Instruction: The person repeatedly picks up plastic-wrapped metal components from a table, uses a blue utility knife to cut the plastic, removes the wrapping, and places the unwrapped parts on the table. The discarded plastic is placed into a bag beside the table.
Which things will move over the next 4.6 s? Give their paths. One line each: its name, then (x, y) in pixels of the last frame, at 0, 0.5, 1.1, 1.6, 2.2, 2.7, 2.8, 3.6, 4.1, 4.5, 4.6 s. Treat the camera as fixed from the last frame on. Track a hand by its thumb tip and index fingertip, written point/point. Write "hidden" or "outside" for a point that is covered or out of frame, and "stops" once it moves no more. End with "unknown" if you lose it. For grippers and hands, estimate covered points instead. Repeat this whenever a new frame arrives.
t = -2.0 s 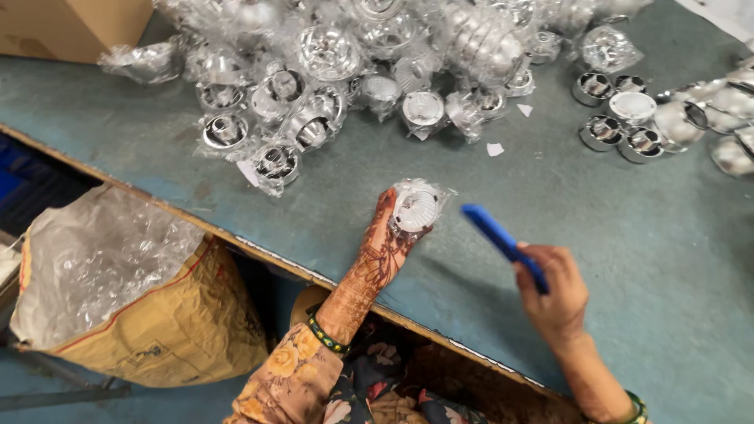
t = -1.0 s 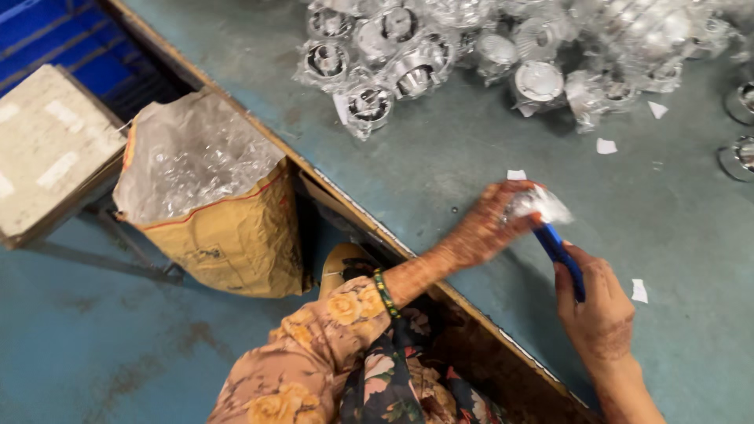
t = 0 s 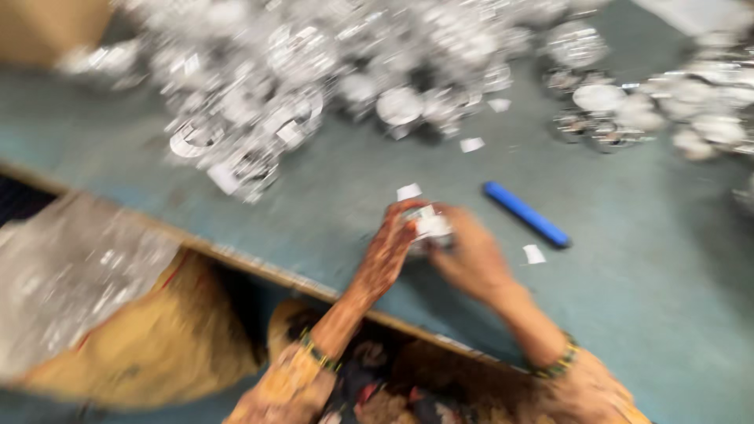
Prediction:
small round chrome reflector: (430, 227) (417, 226) (410, 231) (418, 235) (428, 224) (457, 222) (456, 220) (479, 207) (527, 189) (569, 170) (580, 163)
clear plastic wrapper: (430, 227) (458, 223) (453, 232) (445, 244) (400, 227) (418, 227) (417, 226) (415, 223) (446, 283) (426, 270) (427, 280)
left hand: (407, 222)/(415, 203) (396, 229)/(396, 202) (394, 223)/(379, 201) (410, 226)/(398, 205) (437, 221)/(420, 188) (438, 225)/(432, 199) (433, 223)/(428, 201) (389, 206)/(395, 197) (437, 250)/(426, 249) (412, 233)/(396, 227) (407, 231)/(397, 225)
right hand: (430, 245)/(437, 208) (409, 237)/(408, 212) (424, 235)/(411, 207) (440, 209)/(432, 208) (462, 214)/(454, 205) (475, 219)/(464, 203) (478, 221)/(464, 204) (520, 218)/(486, 214) (565, 187)/(527, 201) (551, 173)/(579, 163) (560, 168)/(588, 151)

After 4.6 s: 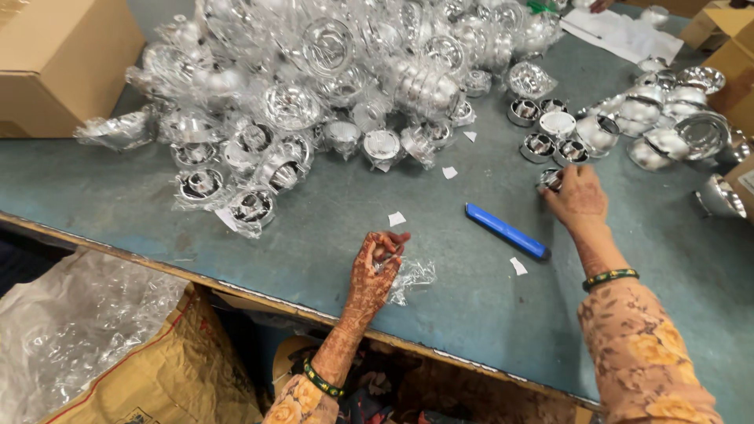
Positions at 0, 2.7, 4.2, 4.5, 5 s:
blue utility knife: (507, 231) (507, 231) (444, 273) (448, 269) (450, 269)
small round chrome reflector: hidden (445, 255) (399, 237) (404, 236) (411, 237)
clear plastic wrapper: hidden (448, 254) (401, 235) (407, 233) (413, 235)
left hand: (401, 257)/(391, 253) (453, 279)/(429, 240) (388, 250)/(391, 221) (393, 251)/(394, 221) (406, 255)/(397, 220)

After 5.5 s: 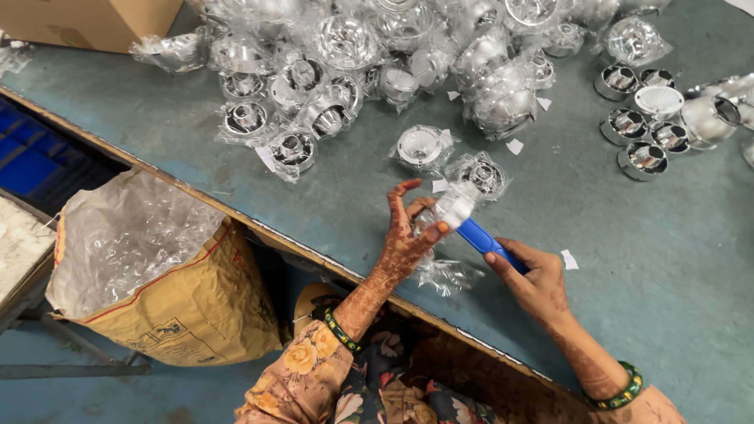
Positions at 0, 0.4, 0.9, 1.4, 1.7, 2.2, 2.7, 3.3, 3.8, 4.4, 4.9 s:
blue utility knife: (489, 245) (495, 255) (517, 233) (536, 217) stops
small round chrome reflector: (452, 206) (467, 218) (419, 187) (471, 233) (473, 242) (480, 255) (487, 271) (474, 254) (467, 244) (475, 248) (563, 198)
clear plastic wrapper: (455, 204) (470, 216) (419, 185) (469, 236) (472, 243) (476, 254) (489, 272) (470, 258) (467, 248) (470, 252) (438, 240)
left hand: (453, 233)/(424, 183) (458, 241)/(454, 207) (414, 199)/(425, 178) (474, 232)/(478, 200) (496, 273)/(484, 209) (491, 259)/(482, 222) (488, 274)/(489, 238) (471, 272)/(466, 221) (460, 243)/(456, 214) (460, 245)/(461, 222) (422, 205)/(428, 209)
right hand: (489, 258)/(492, 245) (487, 261)/(501, 243) (527, 249)/(534, 232) (492, 247)/(500, 207) (493, 243)/(491, 202) (499, 238)/(494, 218) (504, 253)/(499, 236) (499, 234)/(496, 231) (496, 239)/(501, 221) (478, 244)/(475, 229) (569, 196)/(563, 196)

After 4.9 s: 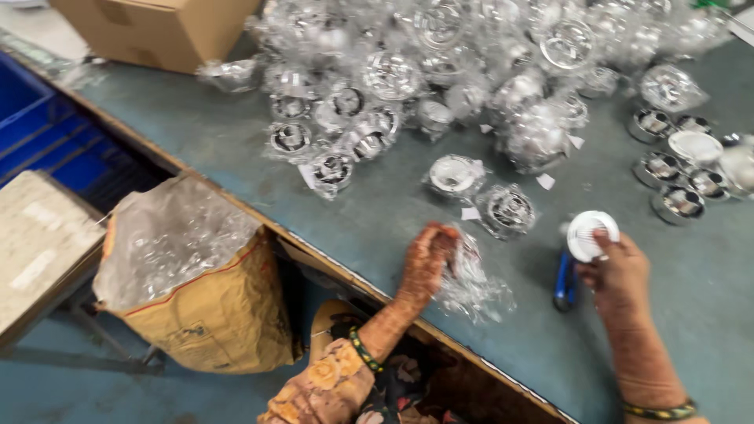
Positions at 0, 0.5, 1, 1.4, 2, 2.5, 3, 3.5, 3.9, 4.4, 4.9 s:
blue utility knife: (565, 277) (565, 277) (565, 277) (565, 277) (564, 239) (529, 249) (514, 256) (515, 261) (571, 250) (591, 230) (591, 230)
small round chrome reflector: (593, 236) (635, 166) stops
small round chrome reflector: (509, 211) (509, 211) (525, 208) (496, 255) (483, 241) (479, 241) (473, 247) (482, 251) (481, 242) (497, 267) (491, 265)
clear plastic wrapper: (464, 266) (463, 259) (473, 307) stops
clear plastic wrapper: (508, 211) (508, 211) (522, 207) (489, 251) (483, 239) (480, 237) (474, 240) (483, 245) (482, 238) (493, 263) (488, 259)
left hand: (448, 231)/(454, 235) (491, 253)/(473, 238) (472, 245)/(464, 211) (493, 289)/(483, 221) (495, 275)/(475, 215) (489, 275)/(467, 214) (486, 280)/(475, 227) (498, 282)/(493, 227) (498, 271)/(476, 215) (494, 302)/(492, 243) (479, 269)/(479, 231)
right hand: (597, 234)/(592, 234) (609, 197)/(646, 177) (513, 222)/(525, 192) (517, 239)/(504, 239) (558, 261)/(569, 240) (536, 271)/(526, 241) (523, 275)/(514, 250) (520, 272)/(518, 248) (575, 258)/(582, 245) (497, 278)/(506, 237) (523, 287)/(507, 248)

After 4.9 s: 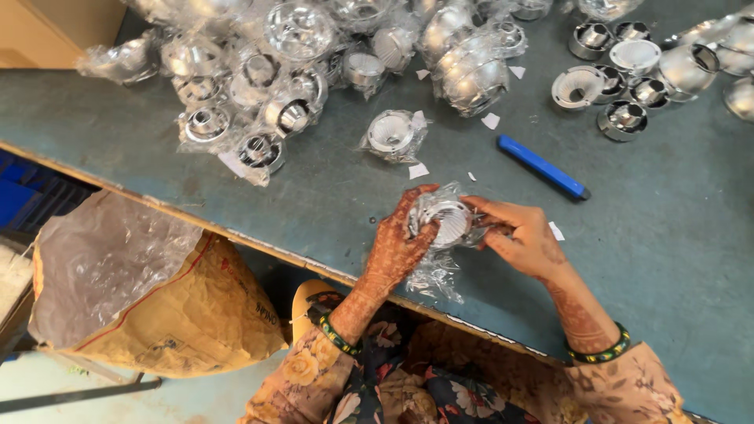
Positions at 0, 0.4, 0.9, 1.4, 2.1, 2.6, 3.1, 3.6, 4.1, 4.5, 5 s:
small round chrome reflector: (444, 221) (461, 217) (464, 213) (456, 206) (484, 212) (515, 183) (540, 171) (552, 182) (555, 184) (580, 188) (600, 200)
clear plastic wrapper: (435, 278) (435, 278) (435, 278) (435, 278) (435, 278) (435, 278) (317, 273) hidden hidden hidden hidden
clear plastic wrapper: (435, 272) (435, 272) (435, 272) (435, 272) (435, 272) (435, 272) (317, 261) hidden hidden hidden hidden
clear plastic wrapper: (441, 216) (456, 210) (459, 200) (449, 196) (463, 213) (450, 196) (353, 206) hidden hidden hidden hidden
yellow woven sack: (151, 289) (151, 289) (151, 289) (151, 289) (151, 289) (151, 289) (151, 289) (151, 289) (160, 284) (211, 292) (214, 289)
left hand: (440, 224)/(433, 185) (449, 217)/(444, 185) (449, 214)/(451, 188) (453, 210)/(441, 179) (470, 231)/(464, 203) (438, 191)/(429, 186) (299, 191)/(294, 176) (143, 216)/(154, 216) (225, 291)/(235, 263) (287, 305)/(307, 288) (329, 294)/(342, 283)
right hand: (486, 233)/(464, 197) (491, 216)/(487, 202) (496, 196)/(495, 183) (480, 215)/(481, 192) (489, 205)/(491, 194) (517, 176)/(527, 169) (545, 174)/(550, 166) (561, 181)/(563, 180) (562, 184)/(566, 182) (576, 186)/(574, 192) (581, 195)/(582, 200)

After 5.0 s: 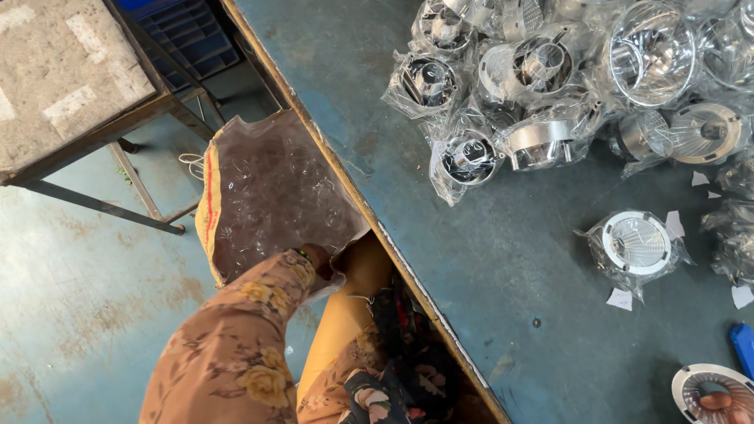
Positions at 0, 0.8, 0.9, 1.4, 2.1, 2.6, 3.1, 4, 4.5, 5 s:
blue utility knife: (743, 349) (743, 349) (743, 349) (743, 349) (743, 349) (743, 349) (743, 349) (743, 349) (743, 349) (709, 353)
small round chrome reflector: (714, 397) (692, 365) (709, 371) (720, 376) (693, 360) outside outside outside stops
plastic-wrapped chrome reflector: (636, 244) (636, 244) (636, 244) (636, 244) (636, 244) (636, 244) (636, 244) (615, 248) (585, 380) (597, 388)
yellow woven sack: (280, 203) (236, 178) (235, 180) (246, 173) stops
left hand: (375, 277)/(391, 273) (297, 220)/(299, 217) (299, 191)/(300, 188) (419, 244)/(424, 222) (338, 194)/(348, 195) (483, 313)/(483, 311) (463, 304)/(465, 304) (496, 322)/(499, 322) (536, 388)/(574, 327) (551, 389)/(581, 324)
right hand: (698, 378)/(689, 378) (710, 373)/(699, 366) (723, 378)/(708, 368) (735, 373)/(718, 356) (700, 362)/(681, 342) outside outside (552, 258)/(585, 225) (594, 328)/(573, 316) (692, 372)/(723, 357)

